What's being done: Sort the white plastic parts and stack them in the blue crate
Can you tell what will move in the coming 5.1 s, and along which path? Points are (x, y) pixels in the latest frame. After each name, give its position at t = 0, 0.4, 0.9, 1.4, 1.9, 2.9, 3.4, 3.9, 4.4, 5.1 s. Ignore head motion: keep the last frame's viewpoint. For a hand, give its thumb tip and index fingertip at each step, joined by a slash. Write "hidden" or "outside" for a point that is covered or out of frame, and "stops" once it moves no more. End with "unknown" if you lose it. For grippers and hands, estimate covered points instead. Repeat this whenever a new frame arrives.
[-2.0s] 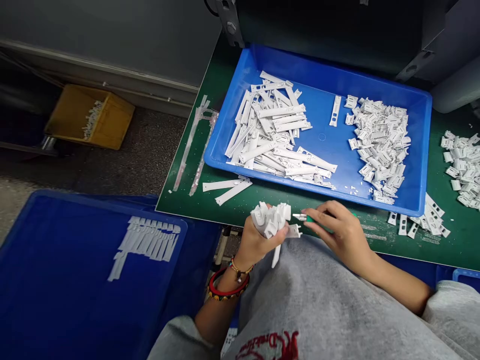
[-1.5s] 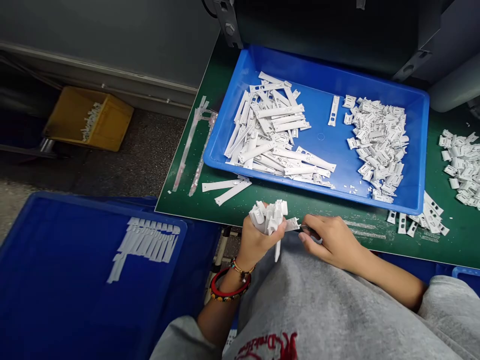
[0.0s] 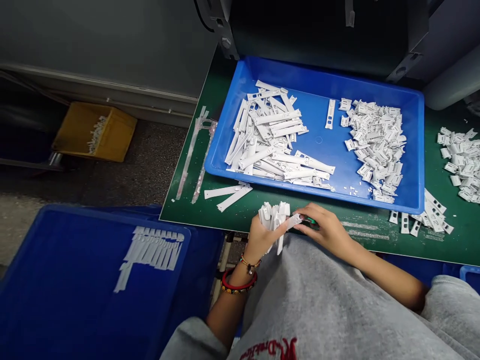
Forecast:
bunch of white plastic strips: (275, 217) (261, 216) (277, 230) (278, 240) (281, 243) (278, 245) (281, 250) (284, 251) (288, 251) (288, 251)
green-handled cutters: (309, 221) (320, 209) (316, 221) (315, 229) (319, 230) (321, 230) (318, 232) (323, 224) (320, 234) (318, 236)
long white plastic strip: (292, 222) (299, 213) (303, 220) stops
left hand: (289, 221)/(283, 221) (277, 218)/(276, 215) (294, 230)/(281, 226) (288, 234)/(282, 231) (290, 236)/(285, 234) (297, 244)/(282, 239) (295, 246)/(285, 243) (295, 248)/(288, 245) (297, 248)/(292, 244) (298, 247)/(292, 244)
right hand: (297, 227)/(292, 217) (311, 215)/(313, 202) (312, 225)/(311, 224) (311, 232)/(309, 234) (308, 238)/(306, 227) (319, 231)/(318, 232) (312, 234)/(316, 236) (318, 227)/(319, 233) (309, 237)/(312, 238) (305, 246)/(319, 253)

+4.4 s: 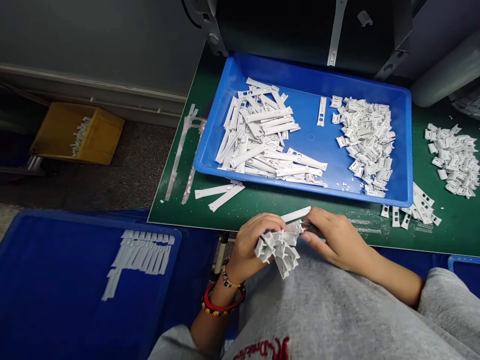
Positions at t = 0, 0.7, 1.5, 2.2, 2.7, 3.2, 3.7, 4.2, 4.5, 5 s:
bunch of white plastic strips: (279, 247) (279, 248) (282, 244) (283, 242) (285, 244) (271, 232) (239, 201) (218, 220) (250, 206) (252, 220)
green-handled cutters: (311, 229) (309, 232) (313, 231) (308, 231) (309, 224) (341, 217) (313, 210) (311, 213) (307, 210) (301, 224)
long white plastic strip: (295, 214) (295, 214) (295, 214) (295, 214) (295, 214) (295, 214) (265, 210) (253, 204) (264, 198) (281, 226)
left hand: (288, 244)/(283, 240) (289, 243)/(283, 240) (289, 241)/(284, 237) (289, 239)/(285, 236) (288, 238)/(286, 238) (277, 230)/(272, 226) (238, 205)/(233, 198) (234, 219)/(224, 215) (254, 209)/(248, 198) (274, 220)/(270, 220)
right hand: (300, 232)/(304, 234) (295, 241)/(311, 248) (299, 233)/(314, 241) (301, 231)/(309, 241) (311, 225)/(300, 222) (306, 210)/(300, 204) (278, 210)/(278, 201) (279, 208)/(277, 196) (272, 202)/(271, 191) (291, 229)/(281, 220)

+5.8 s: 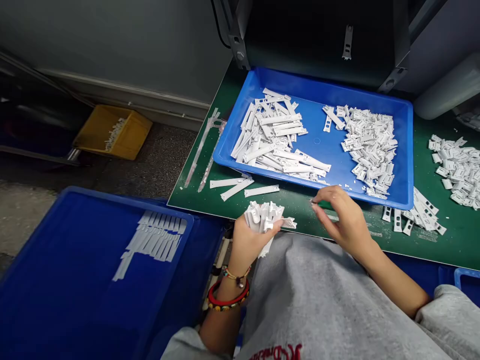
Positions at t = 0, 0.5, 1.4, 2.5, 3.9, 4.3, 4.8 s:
bunch of white plastic strips: (265, 217) (260, 198) (274, 206) (268, 229) (275, 227) stops
green-handled cutters: (327, 213) (310, 208) (306, 201) (306, 212) (301, 226) (297, 218) (298, 216)
long white plastic strip: (288, 223) (276, 210) (259, 193) stops
left hand: (279, 219)/(271, 218) (271, 199)/(265, 197) (297, 211)/(280, 202) (286, 229)/(275, 223) (290, 230)/(282, 223) stops
right hand: (315, 208)/(311, 206) (301, 205)/(296, 208) (309, 205)/(294, 197) (304, 216)/(293, 214) (291, 225)/(303, 236) (298, 218)/(287, 214) (300, 217)/(286, 208)

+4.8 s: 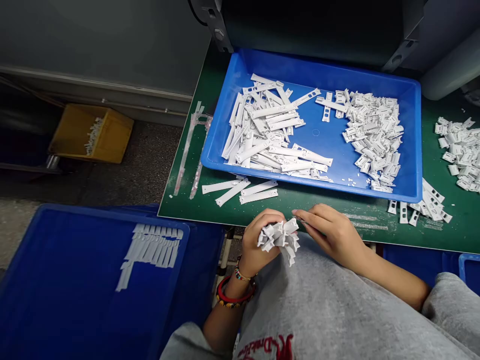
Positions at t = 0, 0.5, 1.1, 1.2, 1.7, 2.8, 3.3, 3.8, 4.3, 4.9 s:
bunch of white plastic strips: (280, 238) (281, 222) (252, 209) (257, 207) (271, 227) (272, 243) (276, 240) (277, 238) (278, 231) (272, 216)
green-handled cutters: (303, 222) (313, 218) (303, 196) (308, 199) (312, 222) (311, 214) (308, 229) (305, 215) (346, 214) (317, 215)
long white plastic strip: hidden (295, 220) (280, 195) stops
left hand: (296, 234)/(287, 229) (293, 227)/(282, 217) (268, 208)/(262, 207) (274, 212)/(266, 210) (288, 229)/(275, 222) (284, 237)/(280, 237) (284, 235)/(283, 232) (285, 234)/(283, 232) (281, 227)/(280, 227) (288, 224)/(281, 214)
right hand: (306, 223)/(290, 213) (296, 223)/(291, 215) (298, 200)/(298, 190) (304, 200)/(302, 194) (310, 225)/(302, 221) (309, 221)/(301, 213) (296, 228)/(307, 239) (309, 219)/(294, 215) (311, 205)/(303, 198) (312, 217)/(300, 204)

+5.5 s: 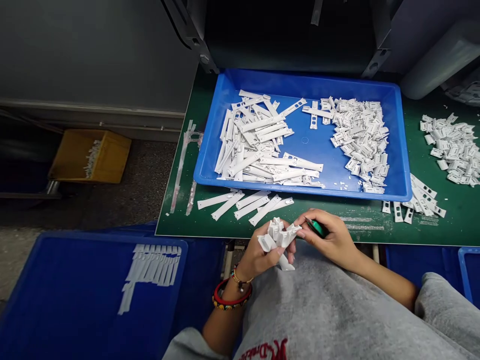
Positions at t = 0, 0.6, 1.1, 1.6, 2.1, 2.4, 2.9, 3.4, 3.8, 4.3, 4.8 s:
bunch of white plastic strips: (277, 237) (281, 255) (284, 256) (279, 255) (279, 256) (279, 255) (279, 253) (281, 250) (282, 230) (287, 222) (237, 269)
green-handled cutters: (316, 228) (317, 243) (315, 241) (308, 228) (302, 237) (299, 238) (308, 234) (301, 229) (315, 220) (354, 251) (348, 248)
long white plastic strip: hidden hidden hidden hidden hidden hidden hidden hidden (292, 224) (306, 230) (315, 222)
left hand: (287, 251)/(291, 236) (292, 253)/(284, 243) (279, 248)/(284, 245) (280, 250)/(278, 242) (282, 247)/(278, 242) (281, 248)/(279, 242) (284, 243)/(279, 240) (285, 246)/(281, 243) (296, 235)/(286, 226) (299, 224)/(292, 227) (254, 255)/(243, 265)
right hand: (297, 231)/(293, 228) (311, 247)/(303, 241) (307, 248)/(304, 241) (307, 230)/(302, 221) (301, 237)/(298, 246) (294, 240)/(296, 246) (302, 234)/(297, 243) (300, 225)/(295, 226) (298, 223)/(296, 220) (330, 235)/(328, 232) (335, 221)/(330, 221)

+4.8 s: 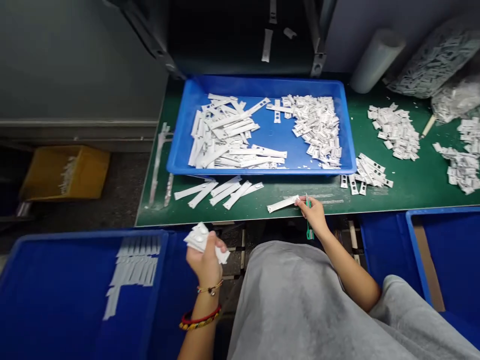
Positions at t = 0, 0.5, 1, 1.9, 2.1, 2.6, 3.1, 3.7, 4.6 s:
bunch of white plastic strips: (204, 241) (181, 210) (172, 187) (167, 202) (165, 198) (166, 214) (193, 214) (188, 210) (190, 218)
green-handled cutters: (308, 220) (271, 196) (261, 191) (255, 192) (251, 190) (274, 190) (221, 197) (225, 197) (223, 187)
long white plastic strip: (283, 204) (260, 201) (243, 202) (243, 202) (243, 202) (243, 202) hidden hidden hidden
left hand: (219, 229)/(211, 239) (193, 208)/(182, 200) (182, 191)/(172, 175) (180, 193)/(179, 184) (174, 194)/(174, 189) (173, 206)/(173, 206) (196, 217)/(210, 211) (189, 204)/(208, 212) (194, 215)/(206, 221)
right hand: (294, 197)/(294, 200) (261, 201)/(267, 187) (251, 202)/(256, 185) (243, 200)/(249, 184) (242, 198)/(250, 189) (273, 191)/(273, 187) (210, 208)/(214, 198) (222, 198)/(219, 204) (226, 192)/(212, 189)

